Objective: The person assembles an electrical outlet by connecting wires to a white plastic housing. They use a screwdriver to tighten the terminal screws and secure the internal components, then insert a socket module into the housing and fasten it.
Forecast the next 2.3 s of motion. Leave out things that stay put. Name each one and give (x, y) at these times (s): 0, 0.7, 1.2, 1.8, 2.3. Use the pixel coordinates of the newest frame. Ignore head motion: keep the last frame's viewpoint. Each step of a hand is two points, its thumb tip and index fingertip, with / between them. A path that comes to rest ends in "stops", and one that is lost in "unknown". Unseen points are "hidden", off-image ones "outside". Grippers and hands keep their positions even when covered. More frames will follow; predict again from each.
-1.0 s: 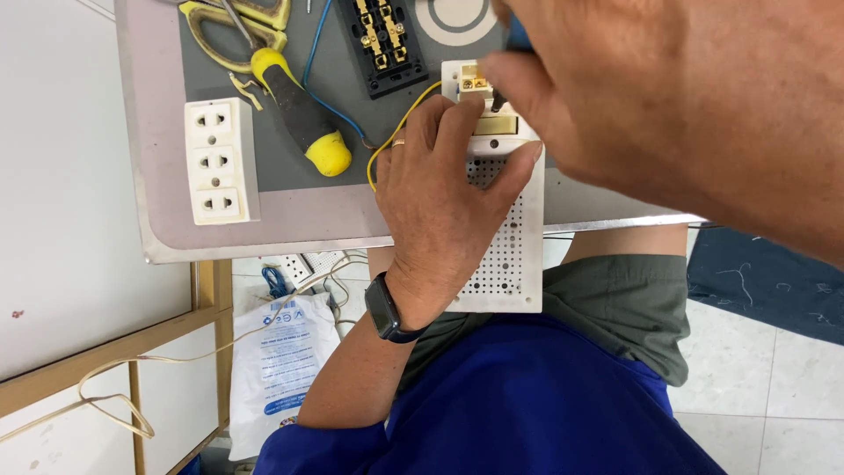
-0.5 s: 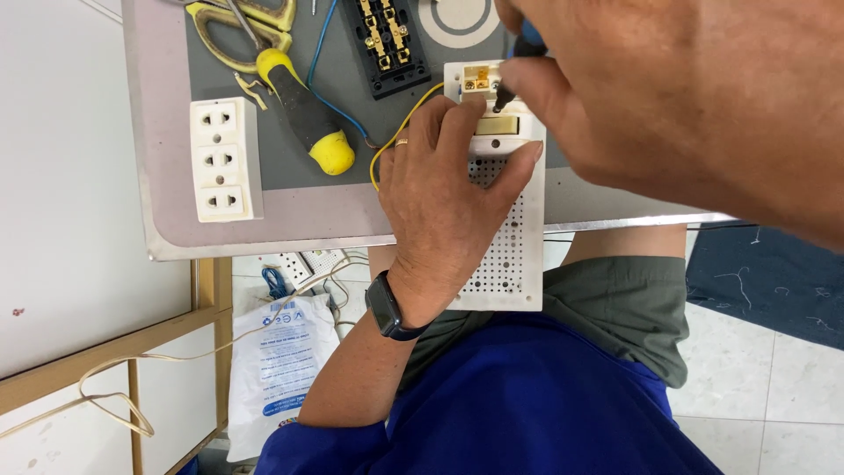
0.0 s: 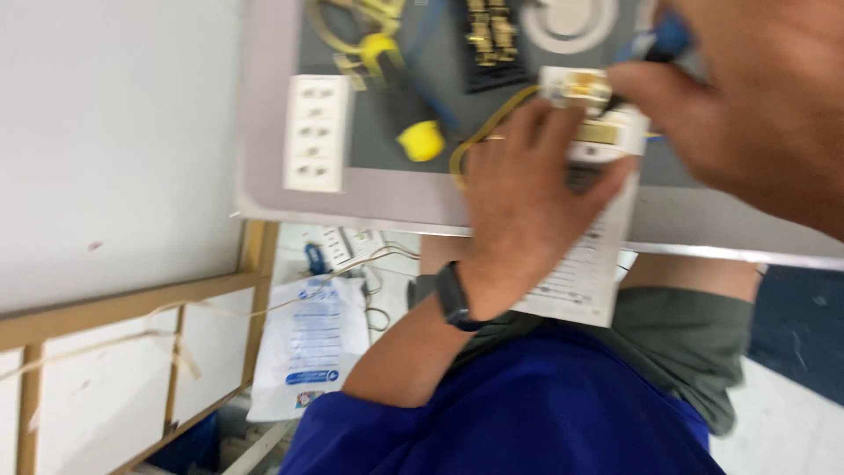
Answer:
white plastic outlet housing with wires: (580, 197) (591, 189) (614, 132) (623, 51) (647, 36)
black screwdriver with blue cap: (648, 61) (745, 341) outside outside outside
left hand: (628, 163)/(584, 111) (647, 221)/(594, 99) (638, 140)/(603, 9) outside outside
right hand: (623, 57)/(688, 39) (817, 434)/(752, 390) outside outside (743, 53)/(790, 1)

